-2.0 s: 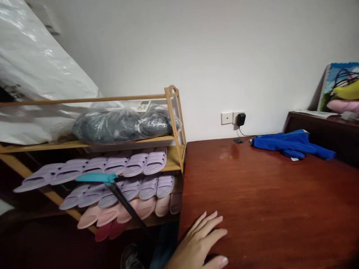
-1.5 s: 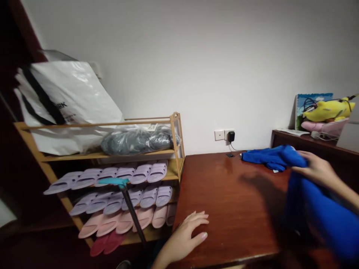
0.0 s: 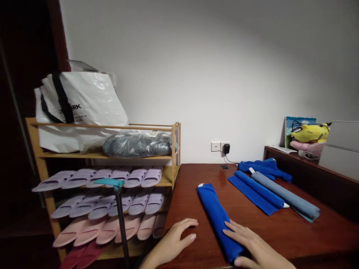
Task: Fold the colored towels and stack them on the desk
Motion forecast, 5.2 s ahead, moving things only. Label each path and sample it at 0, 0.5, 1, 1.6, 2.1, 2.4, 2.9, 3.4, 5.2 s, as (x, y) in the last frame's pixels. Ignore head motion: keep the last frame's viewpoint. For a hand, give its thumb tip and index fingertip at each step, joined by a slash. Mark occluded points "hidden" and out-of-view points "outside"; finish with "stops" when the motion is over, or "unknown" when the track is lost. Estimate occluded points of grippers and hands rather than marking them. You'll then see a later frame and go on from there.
blue towel with white tag: (219, 220) (213, 222) (196, 229) (192, 239) (206, 235) (192, 236) (204, 239) (202, 241) (241, 231)
left hand: (193, 238)/(198, 226) (221, 249)/(220, 229) (195, 247)/(192, 246) (200, 229)/(198, 219) (190, 219)/(192, 222) (178, 227)/(183, 205) (178, 263)/(188, 222) outside/(196, 238) (192, 239)/(194, 216)
right hand: (241, 260)/(228, 231) (261, 202)/(262, 195) (276, 195)/(276, 192) (213, 221)/(210, 204) (209, 236)/(204, 226) (210, 239)/(202, 230) (233, 241)/(229, 234) (224, 244)/(222, 238) unknown

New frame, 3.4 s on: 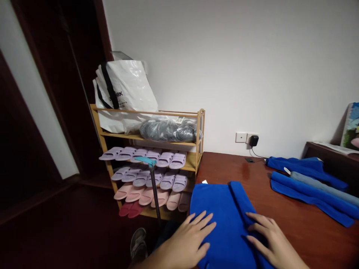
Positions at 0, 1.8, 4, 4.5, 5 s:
blue towel with white tag: (225, 228) (271, 231) (262, 231) (261, 231) (259, 230)
left hand: (208, 250)/(219, 224) (215, 223)/(217, 202) unknown

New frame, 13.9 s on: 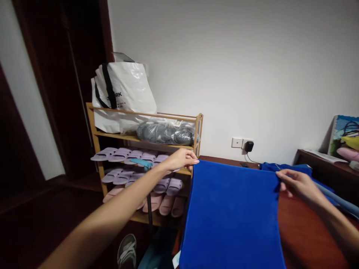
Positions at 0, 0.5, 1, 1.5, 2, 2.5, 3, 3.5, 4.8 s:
blue towel with white tag: (233, 217) (224, 206) (225, 214) (225, 215) (226, 223) (226, 224) (227, 221) (229, 222) (229, 234)
left hand: (201, 163)/(197, 163) (205, 171)/(204, 169) (217, 185)/(214, 177) (215, 255)/(219, 218) (215, 252)/(219, 219) (216, 252)/(218, 220) (216, 251)/(219, 219) (216, 253)/(219, 219) (215, 264)/(220, 225)
right hand: (278, 175)/(277, 179) (246, 176)/(249, 183) (233, 189)/(233, 181) (241, 260)/(235, 229) (244, 260)/(237, 229) (244, 261)/(237, 230) (243, 260)/(237, 229) (244, 262)/(237, 231) (262, 257)/(253, 228)

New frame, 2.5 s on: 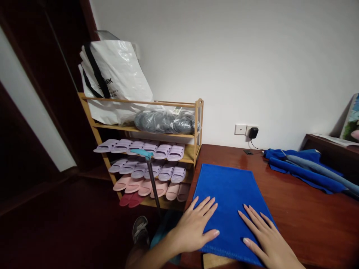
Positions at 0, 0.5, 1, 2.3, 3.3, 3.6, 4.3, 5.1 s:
blue towel with white tag: (229, 209) (229, 207) (231, 207) (232, 220) (224, 198) (225, 204) (228, 201) (224, 193)
left hand: (218, 236)/(221, 206) (219, 235)/(222, 205) (219, 237)/(222, 206) (218, 248)/(222, 211) (217, 173)/(216, 165) (224, 186)/(222, 172) (225, 218)/(224, 194) (221, 215)/(222, 194)
right hand: (247, 243)/(240, 214) (246, 242)/(240, 214) (246, 244)/(240, 216) (265, 240)/(257, 214) (235, 178)/(237, 170) (236, 186)/(239, 174) (236, 218)/(233, 197) (241, 215)/(240, 195)

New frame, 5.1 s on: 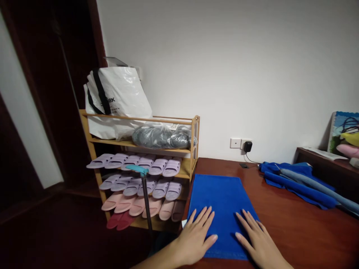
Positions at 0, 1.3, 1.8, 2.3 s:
blue towel with white tag: (220, 213) (222, 195) (219, 181) (218, 175)
left hand: (216, 238)/(218, 214) (236, 212)/(234, 196) (234, 192)/(228, 182) (230, 186)/(228, 175)

